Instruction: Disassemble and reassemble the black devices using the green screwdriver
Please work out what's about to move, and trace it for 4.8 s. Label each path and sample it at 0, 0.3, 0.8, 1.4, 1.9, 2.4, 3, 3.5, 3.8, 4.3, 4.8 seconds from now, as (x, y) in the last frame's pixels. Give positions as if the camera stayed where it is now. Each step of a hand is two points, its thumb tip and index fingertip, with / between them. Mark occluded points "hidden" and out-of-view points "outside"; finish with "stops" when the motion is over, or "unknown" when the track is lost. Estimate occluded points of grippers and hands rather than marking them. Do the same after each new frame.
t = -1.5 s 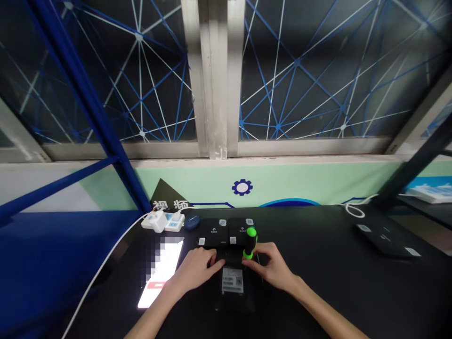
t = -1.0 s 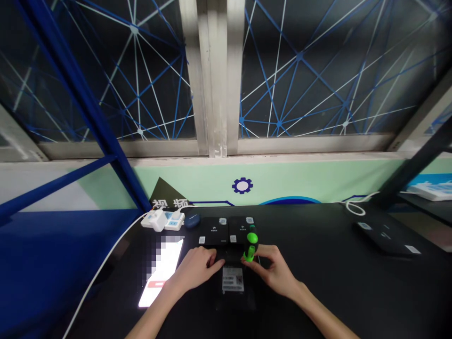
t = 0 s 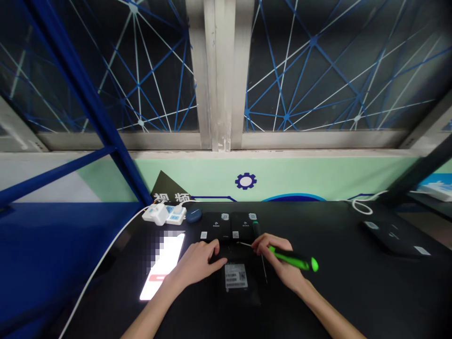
lime green and black screwdriver: (278, 254) (279, 260) (268, 261) (281, 254) (305, 248) (282, 245) (274, 251) (272, 255) stops
dark green and black screwdriver: (257, 233) (257, 233) (257, 233) (257, 233) (257, 233) (257, 233) (257, 233) (257, 233) (257, 233) (257, 233) (262, 247)
left hand: (225, 258)/(217, 257) (226, 258)/(218, 256) (227, 257)/(231, 248) (227, 267)/(215, 258) (226, 266)/(224, 259) (227, 256)/(224, 253) (224, 259)/(218, 257) (225, 258)/(220, 256) (227, 255)/(222, 252) (229, 267)/(225, 252) (230, 268)/(225, 251)
right hand: (260, 245)/(260, 256) (262, 248)/(260, 264) (248, 253)/(248, 265) (266, 240)/(261, 256) (308, 225)/(296, 239) (273, 223)/(281, 240) (268, 229)/(269, 224) (266, 232)/(266, 229) (266, 232)/(264, 230) (263, 231)/(265, 228) (256, 233)/(265, 240)

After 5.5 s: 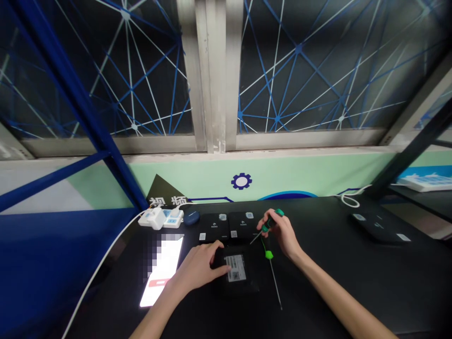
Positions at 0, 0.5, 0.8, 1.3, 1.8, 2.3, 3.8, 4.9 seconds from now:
dark green and black screwdriver: (266, 227) (260, 223) (254, 223) (253, 223) (247, 223) (244, 224) (242, 221) (243, 226)
left hand: (230, 267)/(224, 252) (230, 265)/(225, 250) (229, 262)/(224, 245) (232, 295)/(229, 247) (235, 297)/(229, 246) (233, 297)/(228, 245) (229, 305)/(228, 247) (229, 311)/(228, 250)
right hand: (269, 211)/(266, 219) (258, 203)/(263, 212) (252, 199)/(260, 214) (248, 201)/(255, 213) (239, 202)/(247, 214) (232, 204)/(241, 217) (234, 197)/(241, 210) (237, 201)/(243, 214)

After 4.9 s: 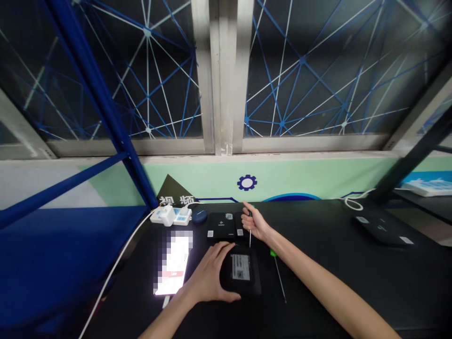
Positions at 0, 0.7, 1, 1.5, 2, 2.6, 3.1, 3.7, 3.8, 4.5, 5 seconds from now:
lime green and black screwdriver: (273, 253) (273, 253) (273, 253) (273, 253) (273, 253) (278, 255) (277, 273) stops
dark green and black screwdriver: (250, 224) (271, 216) (286, 223) (289, 232) (274, 250) (266, 273) stops
black device cover with white label: (241, 268) (240, 265) (240, 262) (240, 262) (240, 262) (240, 262) (240, 262) (239, 261) (239, 262) (241, 248) (240, 228)
left hand: (237, 302)/(236, 246) (240, 296)/(236, 245) (240, 293)/(237, 245) (231, 285)/(234, 244) (231, 283)/(232, 244) (231, 283)/(232, 243) (223, 253)/(228, 242) (217, 254)/(219, 260) (217, 254)/(220, 260) (217, 254)/(219, 260) (221, 256)/(219, 261)
right hand: (244, 201)/(250, 213) (266, 196)/(270, 210) (270, 203)/(276, 219) (267, 218)/(275, 229) (256, 232)/(260, 237) (255, 235)/(263, 239) (250, 245)/(247, 236) (250, 287)/(231, 247) (250, 287)/(230, 248) (253, 270)/(241, 242) (248, 245)/(241, 223)

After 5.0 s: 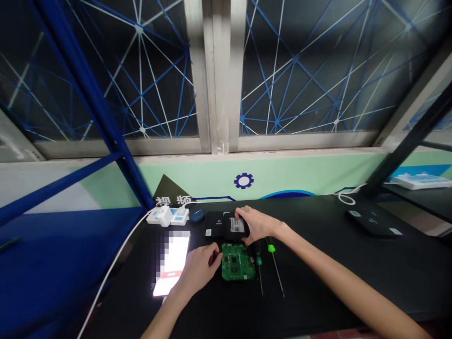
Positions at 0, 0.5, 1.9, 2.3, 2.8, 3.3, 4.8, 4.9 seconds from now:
green circuit board: (238, 262) (238, 262) (238, 262) (239, 263) (239, 263) (240, 262) (253, 254) (251, 255)
right hand: (247, 242)/(239, 221) (246, 236)/(242, 223) (250, 255)/(248, 253) (250, 256)/(247, 251) (250, 256)/(248, 253) (251, 258)/(249, 255) (255, 251)/(255, 251) (255, 254)/(253, 252)

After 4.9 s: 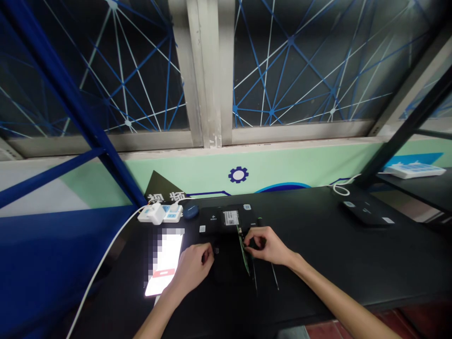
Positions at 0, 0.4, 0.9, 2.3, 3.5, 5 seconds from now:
black device cover with white label: (231, 218) (231, 218) (231, 218) (231, 219) (236, 251) (230, 258)
green circuit board: (244, 252) (236, 256) (232, 260) (230, 266) (230, 266) hidden
left hand: (208, 253)/(209, 262) (208, 254)/(209, 262) (208, 254)/(209, 262) (210, 253)/(210, 262) (211, 253)/(209, 264) (216, 253)/(215, 240)
right hand: (249, 249)/(246, 248) (247, 254)/(243, 251) (246, 254)/(243, 252) (240, 239)/(233, 221) (243, 276)/(233, 239) (243, 287)/(229, 244)

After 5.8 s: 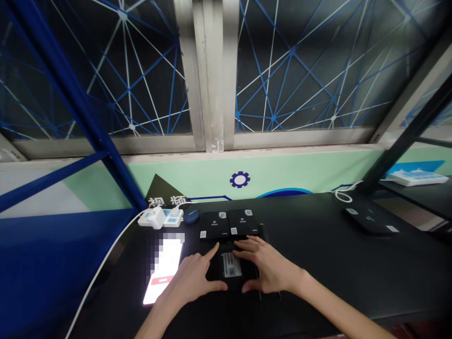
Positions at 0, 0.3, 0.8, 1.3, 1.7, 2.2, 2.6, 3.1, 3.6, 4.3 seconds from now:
lime green and black screwdriver: (262, 230) (262, 230) (262, 230) (262, 230) (266, 244) (271, 228) (261, 218) (252, 221) (251, 223) (254, 220)
left hand: (226, 286)/(218, 243) (227, 287)/(218, 243) (230, 290)/(219, 246) (229, 289)/(220, 246) (230, 293)/(221, 248) (225, 270)/(221, 243) (222, 266)/(220, 246) (223, 267)/(220, 247) (223, 267)/(221, 247) (225, 274)/(221, 245)
right hand: (244, 296)/(232, 252) (245, 299)/(233, 252) (250, 233)/(248, 234) (266, 229)/(277, 231) (263, 234)/(275, 231) (267, 215)/(280, 215) (271, 208)/(269, 205) (261, 214)/(262, 213) (259, 215)/(260, 213) (263, 211)/(263, 210)

